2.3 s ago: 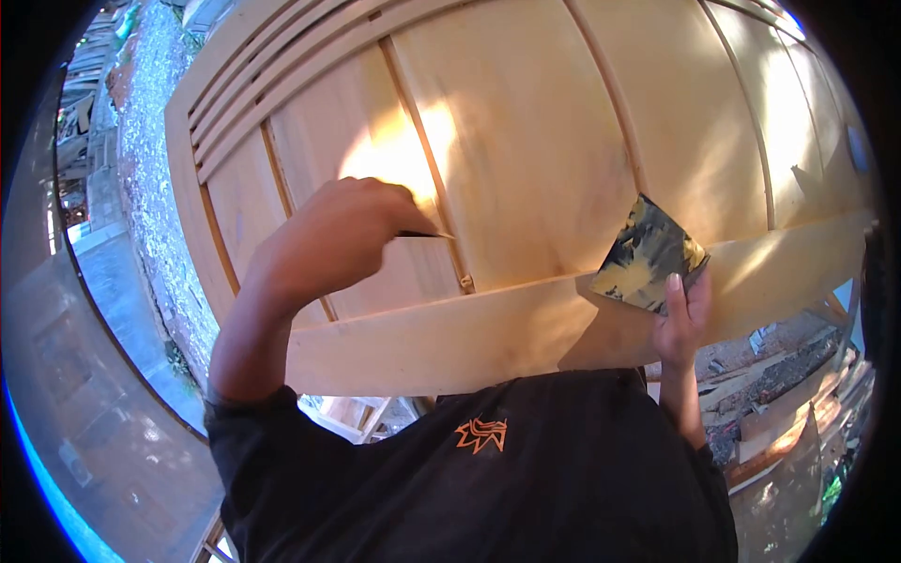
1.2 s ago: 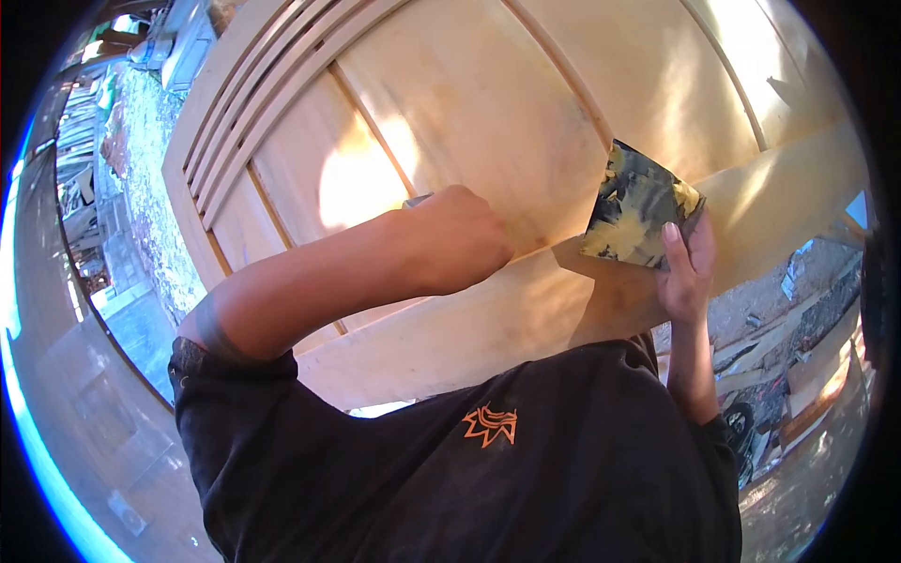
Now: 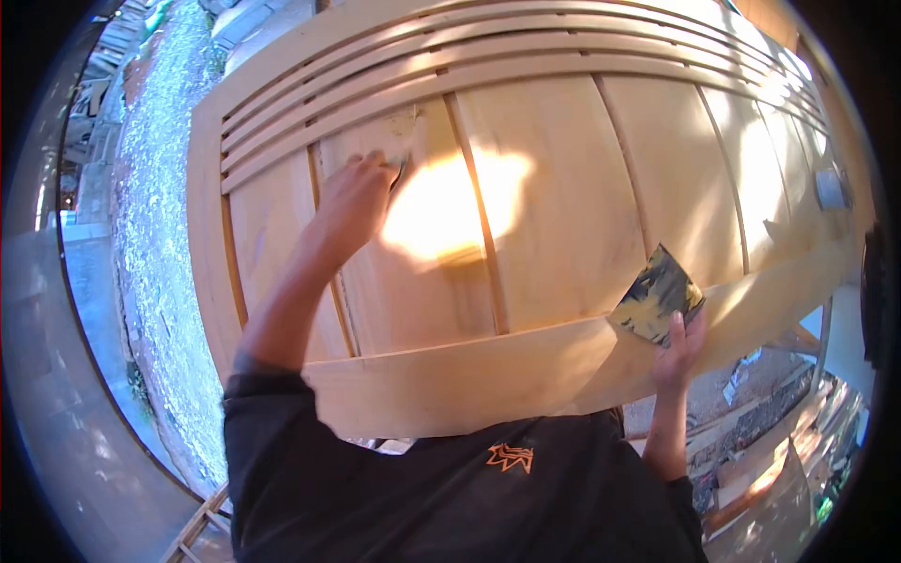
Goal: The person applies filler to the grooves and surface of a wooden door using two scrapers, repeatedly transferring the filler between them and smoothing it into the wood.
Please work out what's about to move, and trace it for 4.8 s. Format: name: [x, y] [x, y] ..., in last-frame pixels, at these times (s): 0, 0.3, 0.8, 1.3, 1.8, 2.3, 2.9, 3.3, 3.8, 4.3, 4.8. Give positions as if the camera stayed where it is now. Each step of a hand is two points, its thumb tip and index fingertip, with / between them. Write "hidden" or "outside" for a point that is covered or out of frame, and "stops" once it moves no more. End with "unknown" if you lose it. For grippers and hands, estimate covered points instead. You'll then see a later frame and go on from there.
small black scraper: [398, 175] [400, 107] [628, 233] [528, 245] [372, 102] [404, 106] [420, 212] [442, 312] [369, 116] [392, 170] [401, 278]
wide filler-smeared scraper: [657, 297] [659, 300] [617, 303] [564, 327] [608, 294] [666, 299] stops
left hand: [368, 192]/[392, 168] [373, 120]/[401, 106] [603, 264]/[632, 270] [531, 318]/[555, 308] [347, 113]/[381, 93] [384, 122]/[406, 103] [409, 215]/[429, 202] [410, 322]/[443, 296] [352, 135]/[374, 114] [370, 186]/[389, 159] [368, 302]/[409, 276]
right hand: [680, 311]/[682, 287] [678, 313]/[678, 284] [637, 312]/[632, 270] [583, 331]/[571, 293] [632, 309]/[629, 262] [684, 322]/[692, 286] [685, 315]/[687, 282] [685, 315]/[689, 279] [685, 319]/[696, 287] stops

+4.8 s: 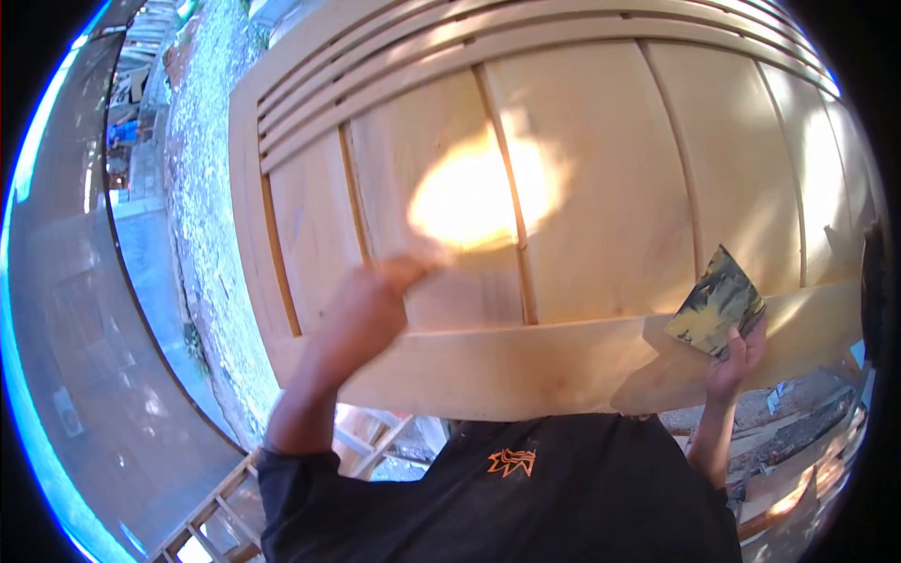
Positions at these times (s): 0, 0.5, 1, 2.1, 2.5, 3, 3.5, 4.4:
small black scraper: [427, 266] [451, 62] [495, 218] [422, 78] [427, 82] [467, 299] [368, 113] [395, 185]
left hand: [392, 290]/[435, 263] [425, 71]/[458, 58] [463, 222]/[498, 212] [393, 90]/[424, 73] [395, 102]/[428, 83] [444, 312]/[471, 285] [345, 134]/[372, 105] [367, 196]/[404, 179]
right hand: [735, 329]/[751, 294] [734, 336]/[751, 302] [734, 329]/[746, 290] [736, 340]/[761, 312] [741, 328]/[758, 294] [735, 326]/[744, 287] [739, 328]/[755, 295] [740, 326]/[759, 294]

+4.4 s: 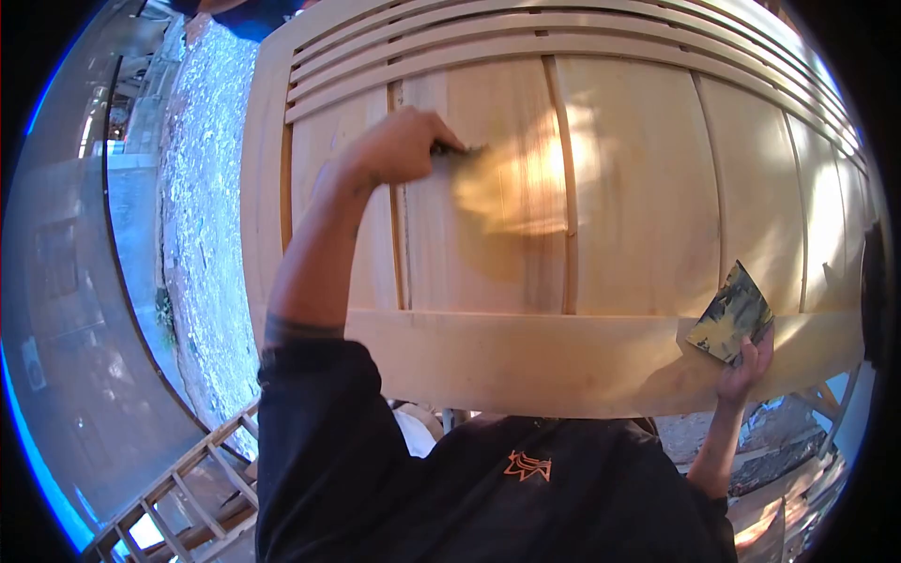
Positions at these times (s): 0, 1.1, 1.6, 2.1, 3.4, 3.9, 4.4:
small black scraper: [450, 151] [434, 74] [446, 251] [440, 63] [454, 306] [484, 104] [464, 244]
left hand: [419, 155]/[460, 147] [406, 85]/[431, 75] [409, 261]/[442, 240] [407, 71]/[441, 60] [424, 314]/[455, 295] [444, 109]/[479, 105] [431, 255]/[475, 240]

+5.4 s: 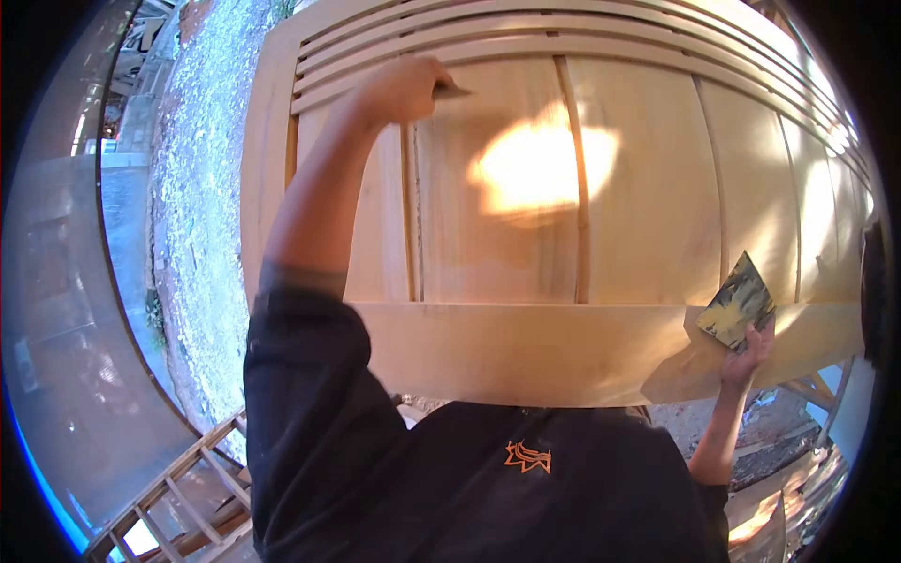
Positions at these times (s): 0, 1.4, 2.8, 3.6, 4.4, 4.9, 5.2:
small black scraper: [449, 91] [654, 432] [649, 399] [593, 308] [566, 324] [617, 375] [552, 305]
wide filler-smeared scraper: [736, 303] [710, 358] [716, 322] [714, 379] [689, 367] [692, 342] [678, 361]
left hand: [412, 99]/[449, 91] [636, 427]/[681, 434] [615, 395]/[673, 405] [570, 311]/[591, 277] [560, 358]/[565, 306] [578, 381]/[628, 370] [526, 324]/[581, 282]
right hand: [751, 325]/[764, 301] [721, 383]/[733, 329] [719, 354]/[737, 310] [725, 410]/[760, 339] [715, 389]/[716, 326] [701, 372]/[714, 318] [696, 381]/[713, 326]

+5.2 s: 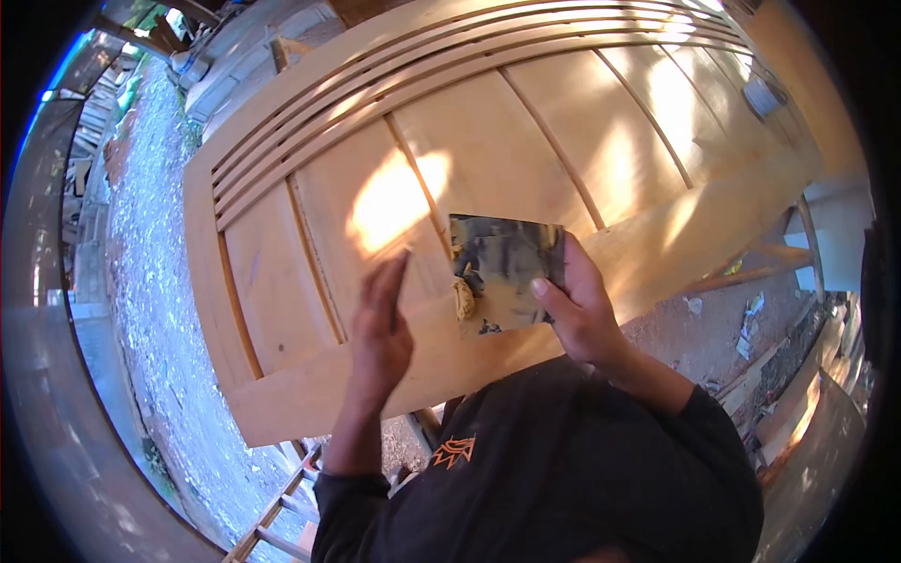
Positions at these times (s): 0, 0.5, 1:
small black scraper: [398, 284] [469, 250] [431, 254]
wide filler-smeared scraper: [507, 273] [500, 303] [512, 277]
left hand: [393, 309]/[404, 257] [453, 278]/[499, 254] [397, 286]/[455, 251]
right hand: [536, 280]/[525, 232] [520, 307]/[505, 264] [540, 281]/[526, 242]

